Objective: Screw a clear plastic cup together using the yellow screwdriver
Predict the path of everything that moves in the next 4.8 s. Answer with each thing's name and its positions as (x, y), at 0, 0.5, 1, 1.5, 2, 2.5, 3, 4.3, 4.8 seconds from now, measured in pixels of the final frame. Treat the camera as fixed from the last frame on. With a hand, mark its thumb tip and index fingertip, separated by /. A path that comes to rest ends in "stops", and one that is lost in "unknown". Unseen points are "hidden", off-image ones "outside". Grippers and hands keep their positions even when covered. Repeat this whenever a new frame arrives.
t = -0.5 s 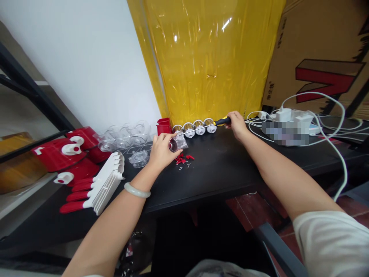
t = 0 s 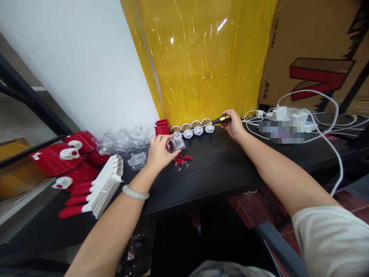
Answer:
left hand: (179, 151)/(174, 137) (179, 151)/(174, 137) (179, 151)/(174, 137) (179, 151)/(173, 137) (179, 151)/(174, 137) (179, 151)/(174, 137) (179, 151)/(174, 137) (177, 152)/(182, 145) (177, 152)/(182, 144)
right hand: (226, 111)/(224, 115) (223, 114)/(225, 114) (224, 109)/(225, 115) (223, 115)/(225, 114) (221, 110)/(226, 117) (223, 115)/(225, 115) (221, 110)/(226, 116) (218, 114)/(224, 117) (221, 114)/(224, 116)

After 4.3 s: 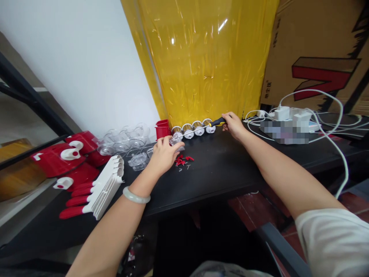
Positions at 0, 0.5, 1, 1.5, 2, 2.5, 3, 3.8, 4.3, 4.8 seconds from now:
right hand: (220, 113)/(225, 116) (222, 113)/(225, 115) (221, 114)/(225, 116) (227, 107)/(225, 116) (223, 114)/(225, 114) (223, 114)/(226, 114) (221, 110)/(225, 116) (221, 113)/(225, 115) (222, 111)/(225, 117) (223, 111)/(225, 116)

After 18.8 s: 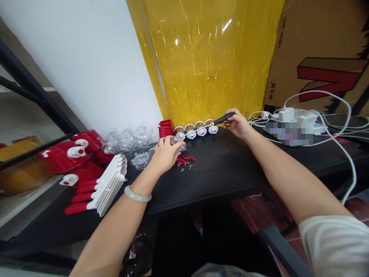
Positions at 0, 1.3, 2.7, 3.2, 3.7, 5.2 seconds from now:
right hand: (225, 115)/(227, 115) (225, 117)/(228, 113) (222, 115)/(228, 116) (224, 116)/(227, 116) (224, 114)/(228, 115) (231, 109)/(237, 114)

